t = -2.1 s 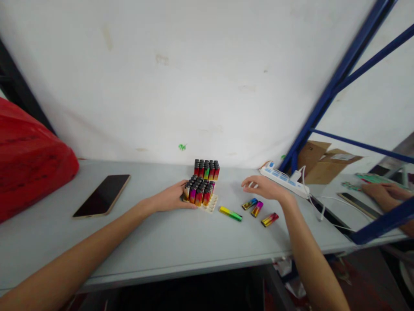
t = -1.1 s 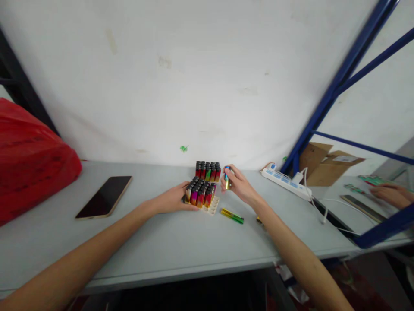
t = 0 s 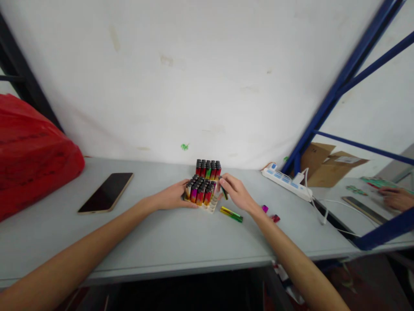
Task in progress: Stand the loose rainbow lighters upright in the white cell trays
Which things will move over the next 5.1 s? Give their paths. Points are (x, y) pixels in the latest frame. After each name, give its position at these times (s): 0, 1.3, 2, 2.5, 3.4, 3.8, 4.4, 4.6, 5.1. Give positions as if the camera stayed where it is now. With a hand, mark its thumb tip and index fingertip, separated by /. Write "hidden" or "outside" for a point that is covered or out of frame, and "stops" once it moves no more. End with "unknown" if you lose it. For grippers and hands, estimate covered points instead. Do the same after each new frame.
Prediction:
blue and gold lighter: (224, 191) (203, 198) stops
red and gold lighter: (274, 219) hidden hidden hidden (238, 179) (233, 180) (227, 180) (220, 188) (214, 189)
green and yellow lighter: (232, 214) (232, 214) (229, 211) (228, 202) (228, 202) (228, 202) (228, 202) (228, 202) (228, 195)
purple and gold lighter: (264, 210) (264, 210) (242, 197) (231, 191) (233, 195) stops
right hand: (219, 180)/(218, 187) (247, 209)/(246, 194) (225, 210)/(220, 198) (226, 191)/(224, 184) (233, 173)/(233, 176) (224, 173)/(227, 184) (221, 177)/(221, 186) (216, 182)/(221, 192) (209, 191)/(214, 194)

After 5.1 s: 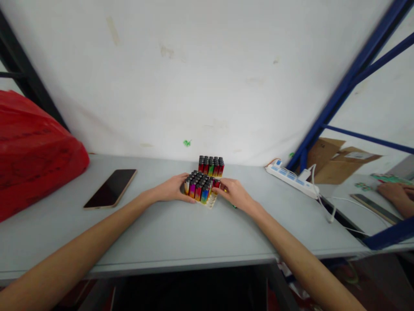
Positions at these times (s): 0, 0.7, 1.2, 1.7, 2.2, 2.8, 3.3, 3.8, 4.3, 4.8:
green and yellow lighter: (231, 192) (232, 183) (235, 182) (236, 183) (234, 179) (217, 188) stops
purple and gold lighter: (236, 191) (236, 191) (236, 191) hidden hidden hidden (236, 189) (232, 177) (234, 184) (233, 182)
right hand: (212, 188)/(217, 191) (229, 183)/(229, 183) (231, 172)/(230, 184) (226, 178)/(234, 190) (227, 176)/(228, 184) (213, 189)/(222, 195) (233, 184)/(238, 181) (229, 177)/(229, 174) (225, 183)/(234, 190) (224, 180)/(232, 189)

